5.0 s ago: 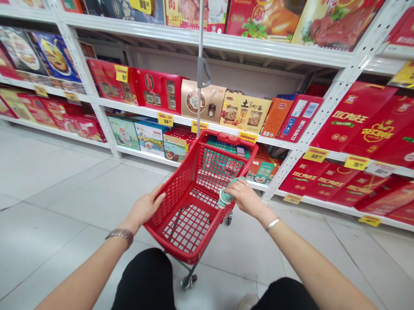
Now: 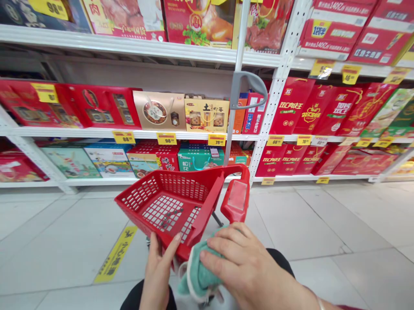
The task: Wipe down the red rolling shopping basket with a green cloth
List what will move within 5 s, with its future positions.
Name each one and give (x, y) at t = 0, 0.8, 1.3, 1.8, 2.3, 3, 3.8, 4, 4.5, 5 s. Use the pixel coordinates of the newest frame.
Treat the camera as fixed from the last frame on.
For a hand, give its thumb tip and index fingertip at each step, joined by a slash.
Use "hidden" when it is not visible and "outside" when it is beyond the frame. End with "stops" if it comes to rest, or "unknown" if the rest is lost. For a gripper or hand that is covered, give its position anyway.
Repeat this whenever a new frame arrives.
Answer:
red rolling shopping basket: (181, 207) (172, 211) (172, 213) (172, 216) (175, 211) (172, 213) stops
green cloth: (199, 271) (147, 274) (195, 229) (252, 190) (141, 261) (213, 225) (94, 271) (110, 274) (195, 243) (218, 231)
left hand: (177, 232)/(165, 220) (131, 227)/(133, 224) unknown
right hand: (213, 271)/(200, 262) (152, 282)/(141, 275) (206, 233)/(193, 222) (255, 193)/(248, 182) (149, 268)/(138, 258) (220, 232)/(211, 221) (80, 291)/(84, 283) (110, 285)/(106, 280) (210, 242)/(191, 236) (217, 244)/(214, 225)

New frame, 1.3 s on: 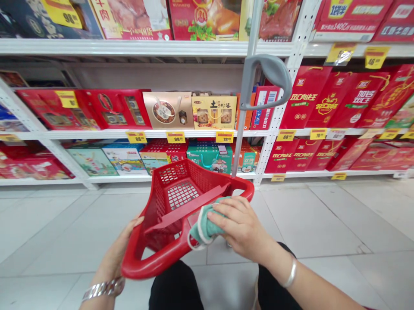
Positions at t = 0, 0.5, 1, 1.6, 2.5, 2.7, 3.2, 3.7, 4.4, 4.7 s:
green cloth: (207, 224) (262, 186) (160, 251) (225, 220) (120, 258) (134, 261) (207, 237) (229, 226) (179, 251) (226, 229)
right hand: (217, 228)/(206, 217) (265, 189)/(258, 179) (167, 257)/(157, 248) (231, 227)/(223, 216) (110, 274)/(113, 267) (135, 271)/(130, 266) (222, 236)/(204, 230) (229, 238)/(226, 220) (183, 264)/(170, 260) (233, 240)/(217, 235)

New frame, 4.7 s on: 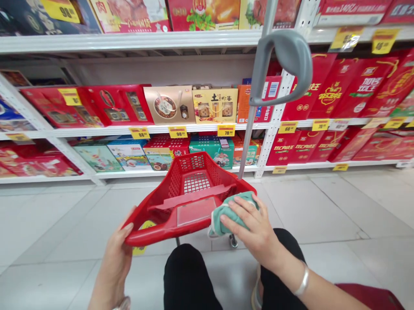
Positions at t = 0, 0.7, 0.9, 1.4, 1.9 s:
red rolling shopping basket: (194, 196) (195, 194) (194, 195) (188, 196) (179, 187)
green cloth: (230, 214) (174, 229) (189, 226) (236, 212) (185, 229)
left hand: (136, 220)/(140, 209) (139, 221)/(139, 208) (135, 222)/(136, 209) (128, 210)/(132, 200) (151, 214)/(143, 209)
right hand: (236, 223)/(221, 220) (177, 235)/(166, 231) (195, 230)/(185, 227) (250, 210)/(235, 205) (188, 231)/(179, 226)

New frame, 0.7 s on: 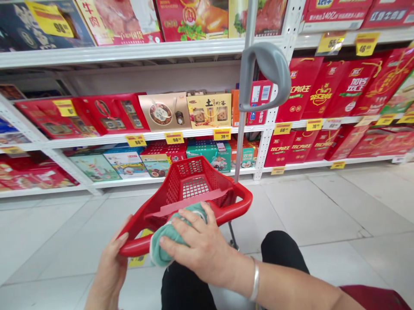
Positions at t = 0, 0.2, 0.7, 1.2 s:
red rolling shopping basket: (192, 200) (191, 201) (185, 202) (175, 194)
green cloth: (169, 239) (185, 234) (233, 217) (181, 237)
left hand: (135, 231)/(135, 217) (131, 232)/(132, 219) (123, 221)/(128, 209) (147, 224)/(139, 218)
right hand: (173, 244)/(161, 241) (192, 238)/(181, 235) (247, 215)/(231, 210) (185, 240)/(175, 235)

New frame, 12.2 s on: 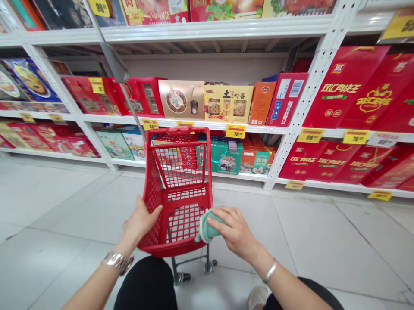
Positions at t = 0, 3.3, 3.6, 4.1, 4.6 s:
red rolling shopping basket: (179, 196) (178, 212) stops
green cloth: (210, 226) (224, 174) (238, 166) (163, 259) (216, 190)
left hand: (158, 201)/(140, 196) (140, 202)/(141, 191) (140, 203)/(140, 192) (140, 201)/(138, 190) (138, 199)/(134, 192)
right hand: (220, 225)/(207, 222) (230, 176)/(219, 173) (246, 171)/(236, 161) (163, 274)/(158, 269) (222, 191)/(211, 189)

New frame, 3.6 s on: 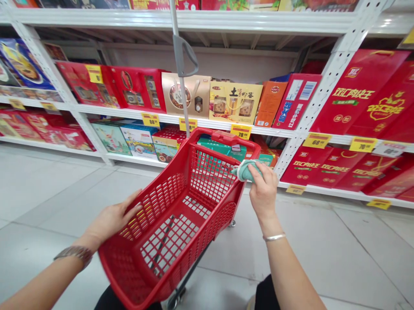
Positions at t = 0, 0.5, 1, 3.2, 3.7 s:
red rolling shopping basket: (180, 215) (180, 215) (180, 212) (161, 204) hidden
green cloth: (247, 171) (164, 272) (221, 194) (194, 198) (223, 189)
left hand: (138, 204)/(138, 192) (139, 203)/(137, 190) (137, 200)/(132, 191) (91, 218)/(94, 205) unknown
right hand: (255, 176)/(245, 165) (164, 290)/(158, 284) (227, 196)/(216, 193) (193, 199)/(191, 199) (235, 188)/(220, 185)

